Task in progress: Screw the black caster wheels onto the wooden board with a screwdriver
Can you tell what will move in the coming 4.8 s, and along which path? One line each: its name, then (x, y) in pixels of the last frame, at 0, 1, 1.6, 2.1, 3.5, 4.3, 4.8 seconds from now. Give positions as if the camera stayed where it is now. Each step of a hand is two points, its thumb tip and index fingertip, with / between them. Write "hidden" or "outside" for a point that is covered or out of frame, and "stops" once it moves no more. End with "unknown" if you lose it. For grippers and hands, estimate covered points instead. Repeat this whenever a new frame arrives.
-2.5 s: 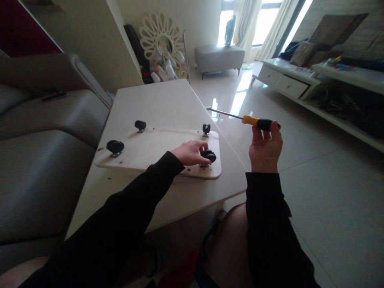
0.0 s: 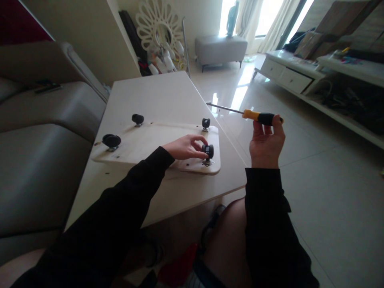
yellow and black screwdriver: (253, 115) (252, 115) (252, 116) (256, 120) (240, 132) (236, 132) (227, 130)
small dark screw: (209, 104) (209, 104) (209, 104) (209, 120) (209, 165) (208, 165) (206, 166)
right hand: (278, 114)/(277, 120) (278, 115)/(276, 120) (277, 115)/(276, 120) (287, 114)/(277, 117) (257, 111)/(261, 103) (251, 111)/(257, 102) (232, 114)/(247, 98)

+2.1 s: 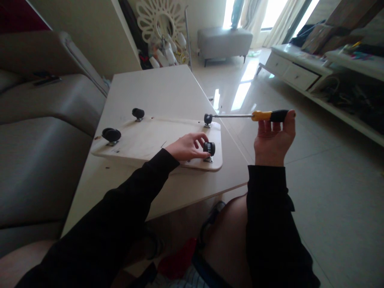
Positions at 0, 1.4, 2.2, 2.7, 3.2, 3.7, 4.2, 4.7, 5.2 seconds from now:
yellow and black screwdriver: (261, 116) (245, 127) (241, 127) (232, 125) (225, 123) (223, 125) (223, 127) (217, 126) (214, 128)
small dark screw: (212, 115) (212, 161) (211, 162) (209, 162) (207, 161) (206, 159) (206, 160) (203, 159) (199, 158)
right hand: (295, 110)/(284, 113) (265, 105)/(269, 97) (259, 105)/(265, 95) (239, 108)/(256, 90) (235, 102)/(243, 86) (228, 109)/(241, 89) (228, 109)/(242, 92) (224, 108)/(230, 93) (213, 111)/(226, 93)

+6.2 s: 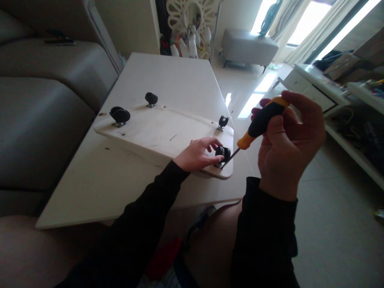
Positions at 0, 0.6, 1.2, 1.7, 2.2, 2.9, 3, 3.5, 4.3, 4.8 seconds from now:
yellow and black screwdriver: (250, 136) (251, 138) (251, 138) (296, 137) (292, 137) (136, 157) (116, 167) (52, 166) (50, 155) (55, 156)
left hand: (223, 158)/(222, 151) (222, 158)/(222, 150) (222, 158)/(221, 150) (221, 156)/(223, 145) (215, 147)/(217, 138) (81, 169)/(78, 164) (79, 167)/(77, 162) (81, 167)/(79, 163) stops
right hand: (265, 119)/(286, 97) (252, 118)/(284, 99) (257, 119)/(285, 101) (345, 124)/(379, 121) (336, 131)/(363, 122) (148, 160)/(150, 130) (131, 176)/(123, 157) (68, 175)/(50, 163) (57, 161)/(53, 150) (62, 162)/(55, 154)

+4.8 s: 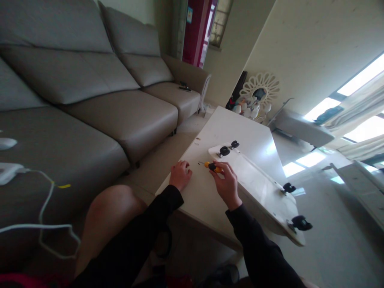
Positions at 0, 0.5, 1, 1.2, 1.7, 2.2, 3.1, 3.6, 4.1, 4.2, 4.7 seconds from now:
yellow and black screwdriver: (211, 166) (214, 171) (253, 182) (280, 187) (268, 199) (260, 200) (259, 201) (258, 200) (263, 198) stops
small dark screw: (199, 163) (198, 165) (217, 176) (232, 175) (221, 188) (209, 190) (208, 191) (208, 191) hidden hidden hidden
left hand: (188, 170)/(189, 167) (188, 170)/(189, 168) (189, 170)/(190, 168) (191, 172)/(193, 169) (217, 193)/(217, 187) (218, 192)/(217, 190) (217, 192)/(217, 193) stops
right hand: (211, 171)/(213, 166) (213, 175)/(217, 172) (261, 187)/(274, 181) (292, 192)/(311, 191) (273, 205)/(288, 199) (266, 206)/(279, 201) (264, 207)/(278, 201) (264, 206)/(276, 200) (266, 202)/(280, 197) (268, 202)/(282, 197) (268, 201)/(275, 193)

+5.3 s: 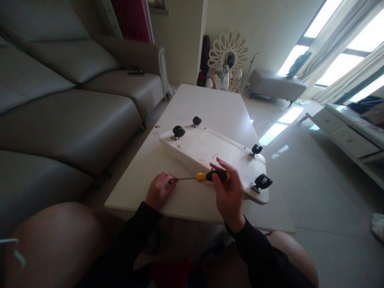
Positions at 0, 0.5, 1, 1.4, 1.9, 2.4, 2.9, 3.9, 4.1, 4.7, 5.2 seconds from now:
yellow and black screwdriver: (206, 176) (206, 175) (205, 172) (260, 159) (302, 158) (293, 159) (290, 161) stops
small dark screw: hidden hidden hidden (217, 174) (266, 183) (269, 186) (268, 186) stops
left hand: (177, 180)/(176, 182) (177, 181)/(177, 182) (178, 181)/(177, 181) (180, 184)/(177, 173) stops
right hand: (213, 176)/(217, 164) (212, 177)/(225, 170) (214, 177)/(223, 162) (276, 155)/(311, 141) (309, 147)/(343, 130) (299, 150)/(317, 131) (296, 151)/(313, 132) (298, 151)/(312, 133) (297, 151)/(311, 133) (297, 151)/(312, 134) (301, 149)/(316, 136)

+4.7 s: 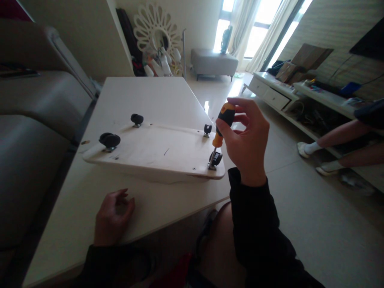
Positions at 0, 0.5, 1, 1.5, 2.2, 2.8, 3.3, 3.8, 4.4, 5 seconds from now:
left hand: (133, 198)/(126, 191) (129, 200)/(127, 191) (131, 199)/(128, 194) (132, 198)/(127, 190) (132, 200)/(127, 190) (133, 198)/(127, 190) (133, 198)/(128, 191) (133, 198)/(127, 191) (130, 199)/(127, 191) (130, 198)/(127, 201)
right hand: (222, 122)/(226, 102) (225, 119)/(230, 103) (224, 118)/(230, 103) (220, 118)/(225, 104) (224, 115)/(231, 107) (224, 114)/(227, 107) (225, 113)/(229, 107) (226, 111)/(229, 108) (224, 115)/(228, 109) (220, 114)/(230, 108)

